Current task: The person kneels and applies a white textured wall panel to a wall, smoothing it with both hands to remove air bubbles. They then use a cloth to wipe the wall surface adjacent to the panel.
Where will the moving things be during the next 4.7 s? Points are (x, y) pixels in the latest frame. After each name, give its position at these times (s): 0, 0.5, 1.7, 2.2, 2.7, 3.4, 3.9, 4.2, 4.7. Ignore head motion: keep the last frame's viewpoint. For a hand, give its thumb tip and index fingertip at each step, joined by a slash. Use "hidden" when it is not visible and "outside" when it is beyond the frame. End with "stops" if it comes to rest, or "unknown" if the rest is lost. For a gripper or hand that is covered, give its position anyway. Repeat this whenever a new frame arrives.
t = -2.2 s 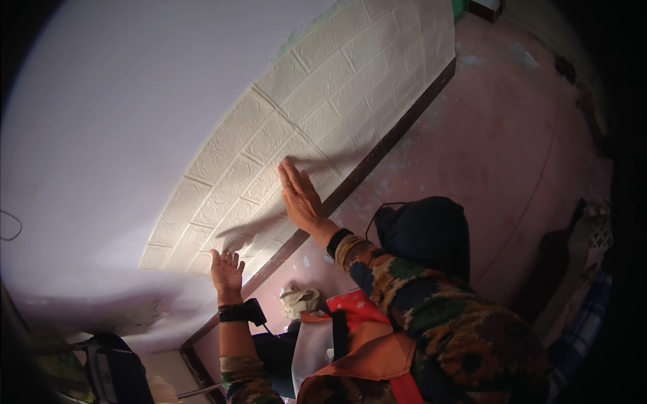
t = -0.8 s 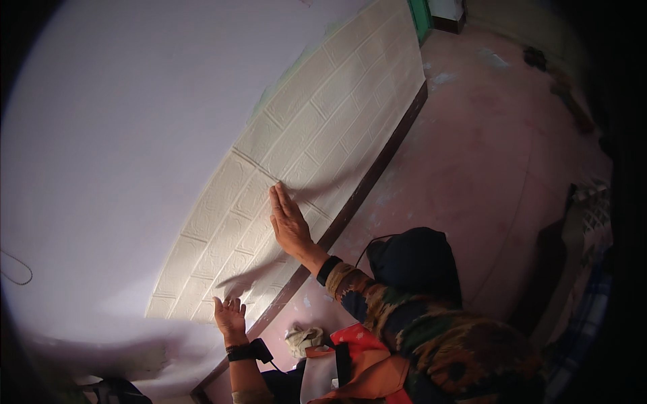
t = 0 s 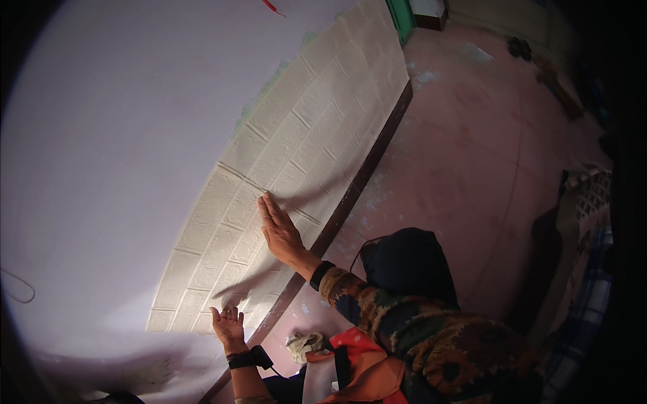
left hand: (211, 305)/(226, 301) (209, 306)/(227, 302) (218, 296)/(229, 293) (224, 287)/(235, 283) (230, 274)/(238, 273) (211, 296)/(218, 293) (209, 299)/(215, 295) stops
right hand: (265, 227)/(262, 200) (265, 228)/(260, 200) (274, 216)/(266, 190) (299, 235)/(291, 213) (320, 276)/(312, 265) (311, 289)/(309, 280) (311, 287)/(307, 279) (312, 285)/(308, 277) (315, 286)/(312, 277)

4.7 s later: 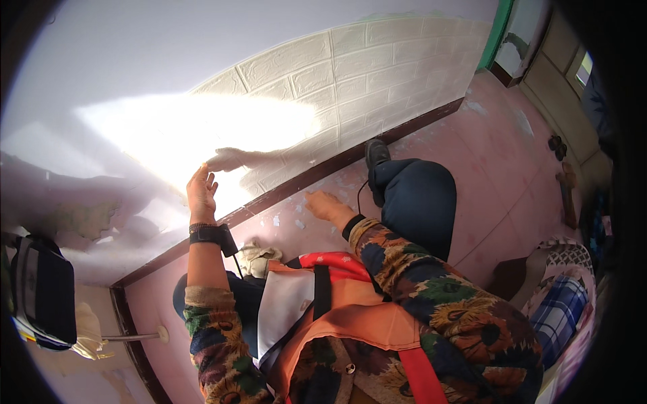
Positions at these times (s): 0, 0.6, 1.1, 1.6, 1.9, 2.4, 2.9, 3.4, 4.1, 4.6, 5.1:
left hand: (203, 163)/(204, 165) (203, 165)/(203, 166) (215, 166)/(217, 162) (298, 152)/(292, 144) (322, 178)/(318, 167) (306, 198)/(305, 183) (309, 200)/(307, 182) (313, 197)/(311, 177) (315, 201)/(315, 177) stops
right hand: (308, 205)/(308, 197) (311, 203)/(308, 197) (309, 162)/(310, 165) (331, 98)/(332, 101) (327, 91)/(329, 94) (329, 88)/(334, 93) (325, 84)/(332, 91) (330, 82)/(332, 88) (330, 72)/(332, 81) (330, 63)/(334, 77) (330, 58)/(332, 73)

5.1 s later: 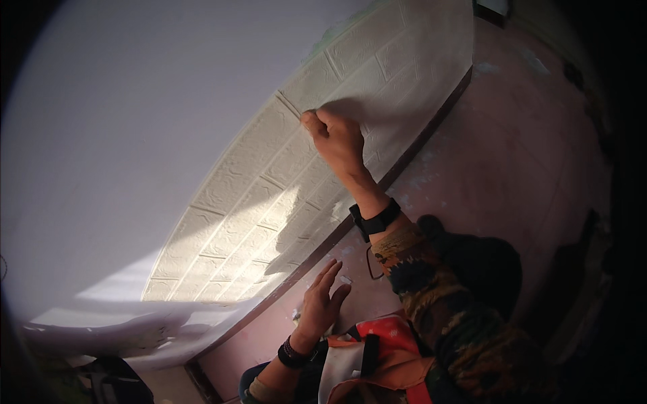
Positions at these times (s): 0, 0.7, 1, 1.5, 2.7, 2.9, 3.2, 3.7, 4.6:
left hand: (348, 288)/(340, 263) (352, 289)/(343, 263) (355, 290)/(346, 265) (348, 290)/(339, 264) (348, 291)/(340, 266) (350, 289)/(343, 264) (351, 290)/(344, 265) (337, 277)/(328, 250) (350, 285)/(343, 256)
right hand: (303, 115)/(315, 131) (292, 103)/(306, 123) (285, 91)/(303, 113) (350, 161)/(349, 156) (326, 178)/(331, 153) (325, 177)/(330, 150) (315, 176)/(321, 147) (329, 177)/(333, 155) (348, 201)/(350, 186)

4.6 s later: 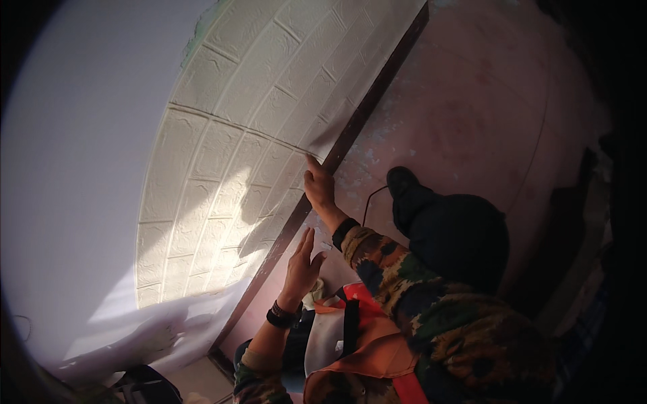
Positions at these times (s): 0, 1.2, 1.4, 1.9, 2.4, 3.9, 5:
right hand: (308, 169)/(306, 153) (301, 166)/(306, 147) (315, 168)/(321, 150) (318, 170)/(319, 153) (331, 170)/(330, 157) (322, 159)/(324, 160) (300, 153)/(306, 156)

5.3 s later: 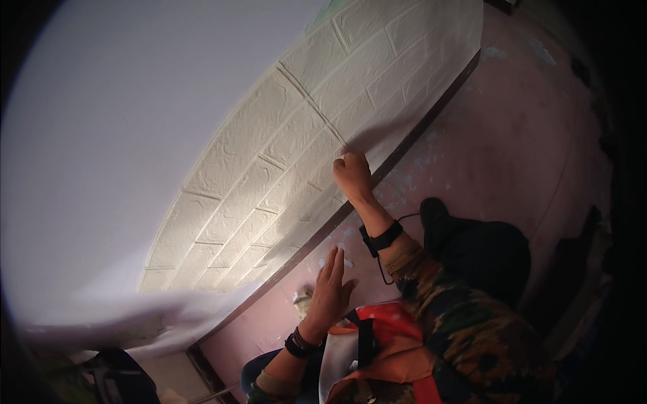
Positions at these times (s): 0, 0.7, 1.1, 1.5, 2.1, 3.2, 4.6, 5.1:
left hand: (354, 282)/(339, 249) (350, 278)/(335, 246) (289, 247)/(242, 227) (207, 233)/(165, 245) (170, 236)/(142, 273) (242, 247)/(250, 267) (249, 262)/(276, 259) (227, 270)/(242, 276)
right hand: (338, 161)/(343, 170) (313, 144)/(319, 113) (252, 166)/(257, 113) (244, 198)/(212, 198) (248, 187)/(212, 176) (246, 183)/(203, 184) (248, 185)/(208, 178) (248, 185)/(209, 178)

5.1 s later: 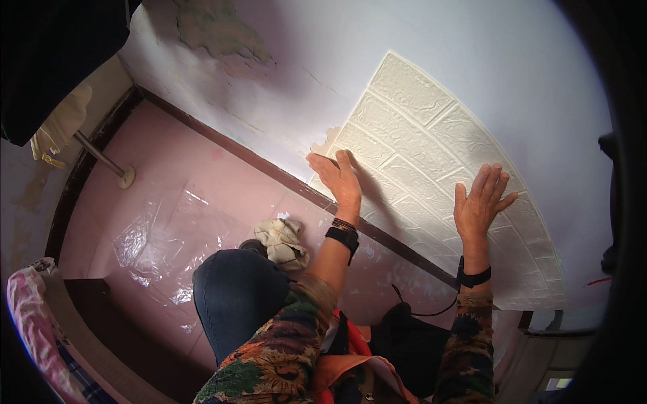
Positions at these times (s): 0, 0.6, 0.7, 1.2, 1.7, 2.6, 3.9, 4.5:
left hand: (343, 151)/(312, 157) (345, 147)/(312, 142) (336, 145)/(305, 141) (352, 150)/(314, 145) (349, 121)/(310, 117) (316, 67)/(300, 65) (321, 105)/(313, 74) (276, 120)/(270, 96)
right hand: (456, 184)/(483, 164) (458, 184)/(484, 165) (458, 184)/(484, 164) (457, 185)/(480, 165) (452, 183)/(476, 162) (442, 172)/(461, 146) (353, 176)/(349, 163) (280, 230)/(280, 227)

